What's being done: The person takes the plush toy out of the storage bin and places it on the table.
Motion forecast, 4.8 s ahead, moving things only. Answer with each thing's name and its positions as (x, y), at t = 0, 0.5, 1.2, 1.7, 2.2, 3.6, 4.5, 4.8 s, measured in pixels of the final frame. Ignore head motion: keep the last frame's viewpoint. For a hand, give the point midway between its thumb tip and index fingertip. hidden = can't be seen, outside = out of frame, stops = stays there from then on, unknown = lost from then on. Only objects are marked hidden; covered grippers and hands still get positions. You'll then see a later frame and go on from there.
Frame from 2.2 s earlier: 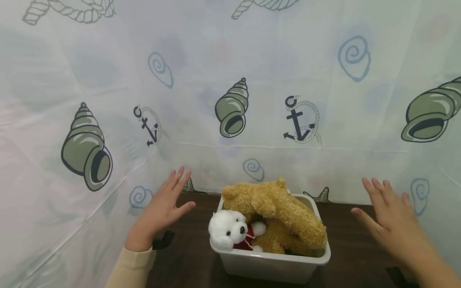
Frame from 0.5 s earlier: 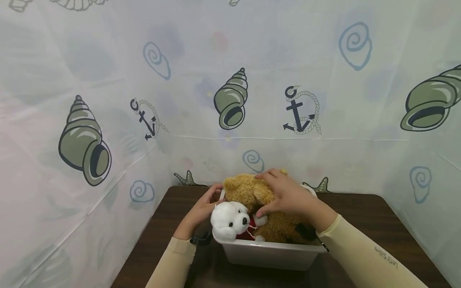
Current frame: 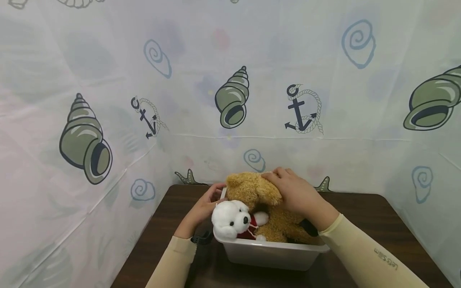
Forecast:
golden brown teddy bear: (267, 194) (270, 187) (351, 157) (398, 170) (434, 179) (392, 196) (385, 195) (382, 195)
right hand: (260, 190) (270, 180) (349, 158) unknown

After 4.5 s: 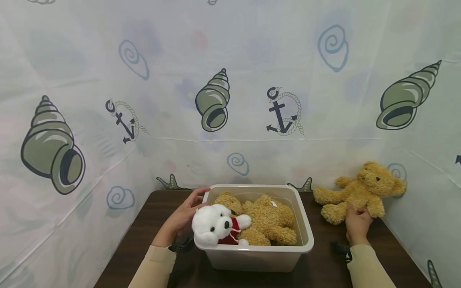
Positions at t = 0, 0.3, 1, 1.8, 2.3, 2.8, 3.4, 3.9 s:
right hand: (346, 206) (341, 206) (346, 211) (347, 186) (295, 166) (229, 180) (201, 226) (203, 227)

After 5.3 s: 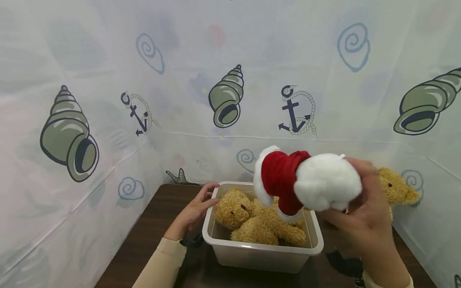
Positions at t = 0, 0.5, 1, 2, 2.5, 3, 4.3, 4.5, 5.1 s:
white plush dog in red shirt: (306, 182) (377, 179) (349, 180) (318, 195) (317, 193) (316, 197) stops
golden brown teddy bear: (269, 226) (269, 226) (269, 226) (269, 226) (269, 226) (269, 226) (269, 226) (269, 226) (272, 213)
right hand: (322, 183) (389, 180) (354, 183) (312, 197) (310, 192) (331, 185) (264, 180) (254, 201) (240, 238)

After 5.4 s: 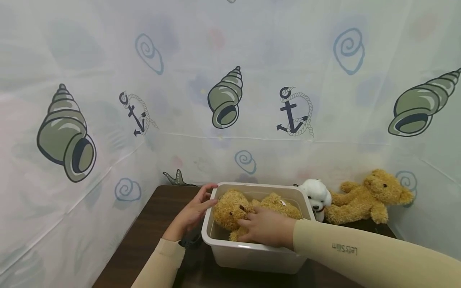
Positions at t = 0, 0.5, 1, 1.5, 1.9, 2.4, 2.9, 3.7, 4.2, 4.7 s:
golden brown teddy bear: (272, 211) (272, 210) (266, 208) (306, 178) (351, 185) (398, 197) (399, 212) (381, 231) (391, 234) (389, 234)
right hand: (240, 241) (238, 237) (251, 213) (311, 189) (375, 190) (436, 198) (436, 207) (407, 220) (419, 224) (416, 224)

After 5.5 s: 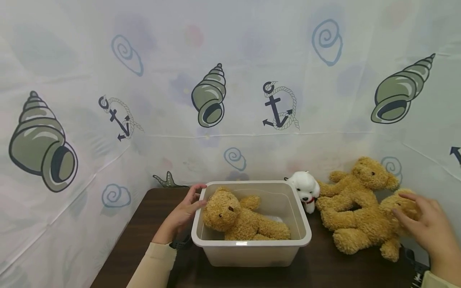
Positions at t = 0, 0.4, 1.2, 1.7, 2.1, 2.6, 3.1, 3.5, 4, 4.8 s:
golden brown teddy bear: (371, 223) (393, 242) stops
golden brown teddy bear: (243, 220) (243, 220) (243, 220) (243, 220) (243, 220) (240, 224) (243, 222) (250, 216) (269, 187) (369, 189)
right hand: (391, 199) (367, 192) (251, 178) (213, 196) (217, 216) (217, 216) (225, 215) (237, 209) (282, 181) (397, 184)

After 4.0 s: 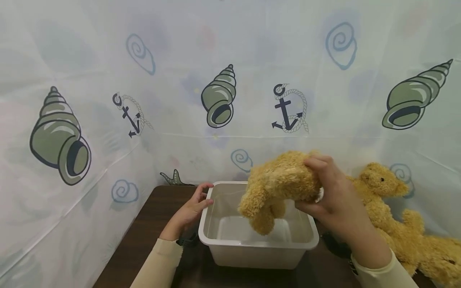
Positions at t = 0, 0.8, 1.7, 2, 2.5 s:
golden brown teddy bear: (277, 188) (381, 195) (339, 221) (333, 225) hidden
right hand: (292, 183) (410, 190) (339, 193) (328, 198) unknown

